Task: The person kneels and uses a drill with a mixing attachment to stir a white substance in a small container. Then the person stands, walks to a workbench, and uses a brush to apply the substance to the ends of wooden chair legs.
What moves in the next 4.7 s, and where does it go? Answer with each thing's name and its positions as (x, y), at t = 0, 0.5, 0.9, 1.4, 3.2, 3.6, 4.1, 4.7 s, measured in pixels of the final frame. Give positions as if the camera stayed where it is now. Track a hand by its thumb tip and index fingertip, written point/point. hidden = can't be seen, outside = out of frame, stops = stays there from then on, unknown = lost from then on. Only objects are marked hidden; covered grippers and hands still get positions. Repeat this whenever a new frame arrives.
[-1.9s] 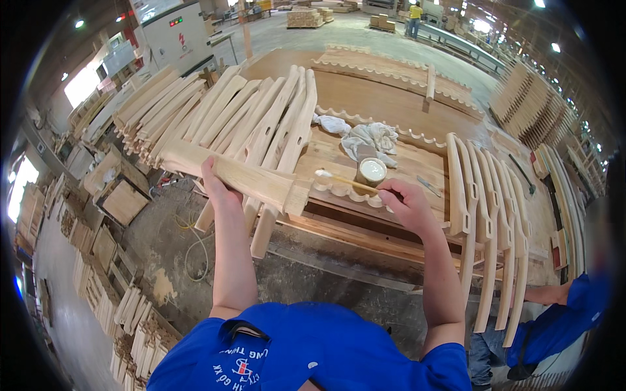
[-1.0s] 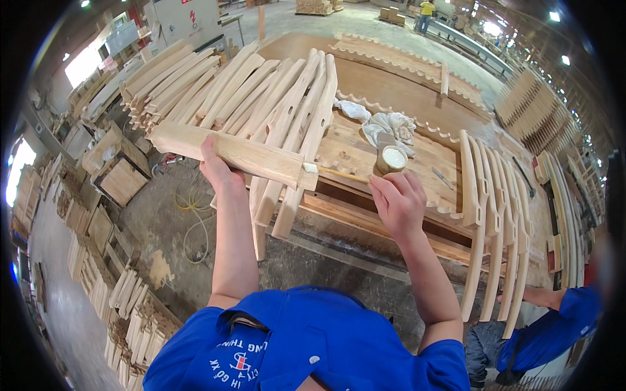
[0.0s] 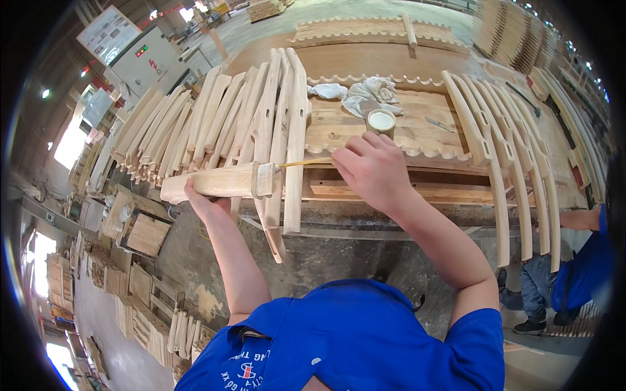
pair of wooden chair rails with tenon ends: (220, 182) (219, 183) (217, 185) (221, 178) (184, 209) (180, 214) (178, 219) (176, 224)
thin yellow glue brush: (311, 162) (311, 175) (310, 183) (359, 148) (314, 178) (309, 198) (311, 187) (315, 199)
left hand: (186, 178)/(199, 172) (186, 179)/(199, 173) (184, 181)/(197, 175) (186, 179)/(199, 173) (149, 245)/(141, 185) (143, 249)/(135, 189) (143, 256)/(127, 196) (142, 264)/(126, 201)
right hand: (344, 163)/(345, 162) (348, 175)/(348, 175) (348, 178)/(347, 179) (382, 149)/(384, 150) (350, 174)/(353, 171) (346, 188)/(348, 182) (348, 188)/(349, 182) (347, 198)/(348, 194)

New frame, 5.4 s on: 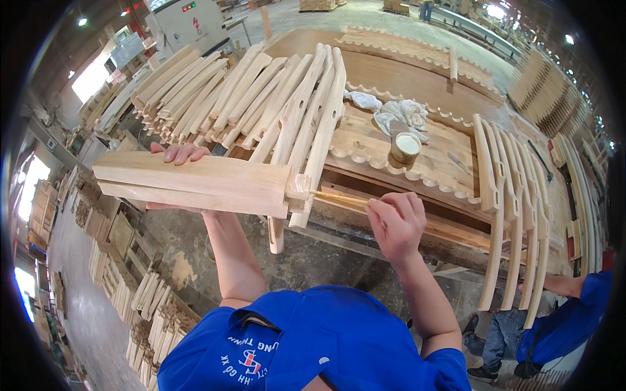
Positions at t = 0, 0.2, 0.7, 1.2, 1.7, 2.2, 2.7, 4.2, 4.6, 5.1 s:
pair of wooden chair rails with tenon ends: (199, 184) (199, 182) (190, 160) (171, 140) (180, 131) (212, 129) (206, 143) (201, 156) (206, 152) (225, 160)
thin yellow glue brush: (344, 198) (346, 208) (428, 154) (427, 145) (426, 157) (392, 132) (364, 154) (348, 169) (352, 154) (422, 135)
left hand: (151, 217)/(153, 148) (153, 217)/(156, 146) (149, 174)/(163, 152) (170, 155)/(131, 142) (165, 143)/(147, 122) (194, 130)/(210, 117) (194, 143)/(203, 133) (185, 160)/(198, 141) (192, 158)/(206, 135) (215, 202)/(211, 150)
right hand: (373, 209)/(376, 206) (378, 215)/(382, 214) (440, 164)/(443, 164) (442, 146)/(443, 147) (437, 163)/(439, 164) (427, 144)/(426, 141) (401, 159)/(406, 156) (380, 170)/(386, 170) (389, 161)/(391, 164) (439, 142)/(442, 142)

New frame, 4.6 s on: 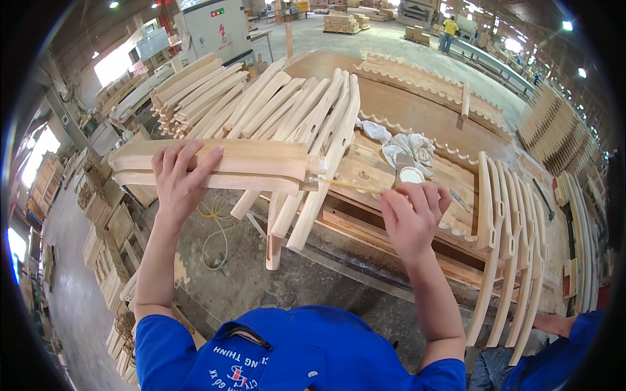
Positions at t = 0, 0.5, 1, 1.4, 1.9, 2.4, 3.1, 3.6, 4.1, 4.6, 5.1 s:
pair of wooden chair rails with tenon ends: (217, 165) (233, 175) (225, 208) (245, 209) (262, 218) (261, 229) (255, 236) (252, 232) (252, 229) (230, 202) (186, 162)
thin yellow glue brush: (354, 186) (424, 171) (429, 182) (426, 189) (382, 182) (349, 205) (338, 213) (342, 226) (345, 215) (433, 193) (423, 202)
left hand: (203, 168)/(220, 150) (220, 213)/(222, 163) (215, 196)/(226, 199) (235, 203)/(245, 205) (247, 231)/(256, 213) (245, 244)/(259, 226) (236, 250)/(252, 232) (230, 246)/(248, 228) (233, 243)/(247, 227) (215, 213)/(228, 200) (141, 140)/(156, 136)
right hand: (388, 196)/(390, 199) (441, 179)/(444, 179) (441, 189)/(444, 190) (436, 199)/(438, 200) (407, 188)/(407, 186) (374, 204)/(380, 199) (363, 212)/(367, 207) (366, 223)/(373, 221) (372, 218)/(376, 215) (446, 207)/(446, 205) (419, 219)/(424, 212)

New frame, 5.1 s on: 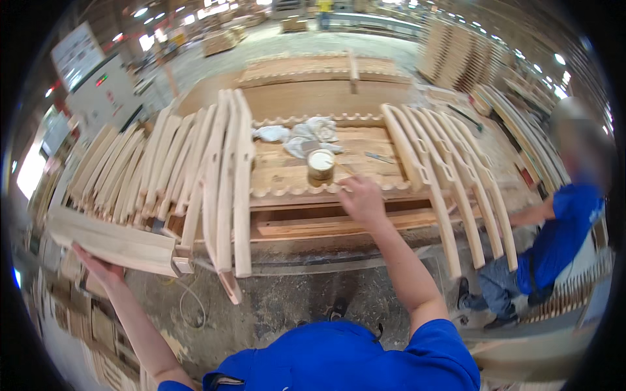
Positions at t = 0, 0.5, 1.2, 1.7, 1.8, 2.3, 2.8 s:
pair of wooden chair rails with tenon ends: (117, 244) (296, 143) (516, 169) (508, 185) (508, 185) hidden hidden
thin yellow glue brush: (337, 176) (344, 173) (353, 169) (353, 169) (353, 169) (353, 169) (339, 167)
left hand: (72, 243)/(83, 233) (254, 122)/(276, 115) (422, 169)/(415, 160) (347, 244)/(337, 235) (353, 239)/(346, 231) (291, 161)/(290, 161) (292, 154)/(295, 159)
right hand: (340, 193)/(343, 184) (347, 225)/(353, 155) (508, 172)/(506, 160) (477, 171)/(478, 176) (487, 169)/(490, 171) (450, 181)/(451, 181) (352, 182)/(354, 182)

